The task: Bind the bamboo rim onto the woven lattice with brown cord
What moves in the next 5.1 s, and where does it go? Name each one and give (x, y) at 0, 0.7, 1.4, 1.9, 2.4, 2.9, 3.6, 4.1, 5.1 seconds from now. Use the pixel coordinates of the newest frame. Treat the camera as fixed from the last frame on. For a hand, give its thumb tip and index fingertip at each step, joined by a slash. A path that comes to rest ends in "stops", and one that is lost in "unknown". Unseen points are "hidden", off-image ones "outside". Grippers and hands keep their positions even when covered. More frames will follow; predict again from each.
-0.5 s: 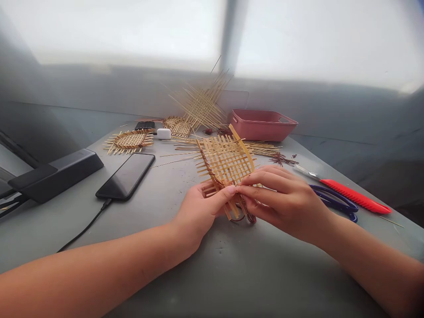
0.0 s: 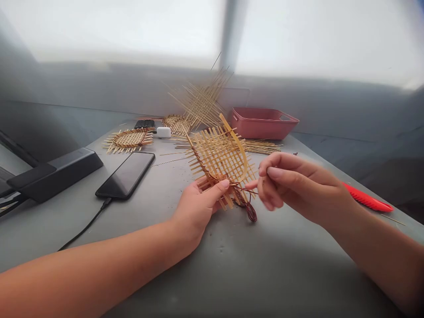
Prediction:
woven bamboo lattice with rim: (220, 161) (212, 157) (213, 157) (219, 153) (210, 154) stops
brown binding cord: (248, 203) (235, 181) (235, 188) (235, 190) (234, 186) (234, 185) (239, 181) (237, 182) (244, 194)
left hand: (231, 179)/(233, 175) (224, 173)/(224, 170) (229, 172)/(229, 170) (235, 176)/(232, 176) (222, 168)/(220, 169) (214, 165)/(215, 167) (217, 166)/(219, 166) (214, 164)/(217, 164) (222, 170)/(221, 167)
right hand: (270, 168)/(263, 180) (281, 150)/(281, 155) (253, 186)/(236, 188) (243, 190)/(238, 195) (246, 191)/(243, 199) (247, 191)/(246, 194) (248, 184)/(244, 189) (251, 180)/(249, 183) (286, 150)/(266, 152)

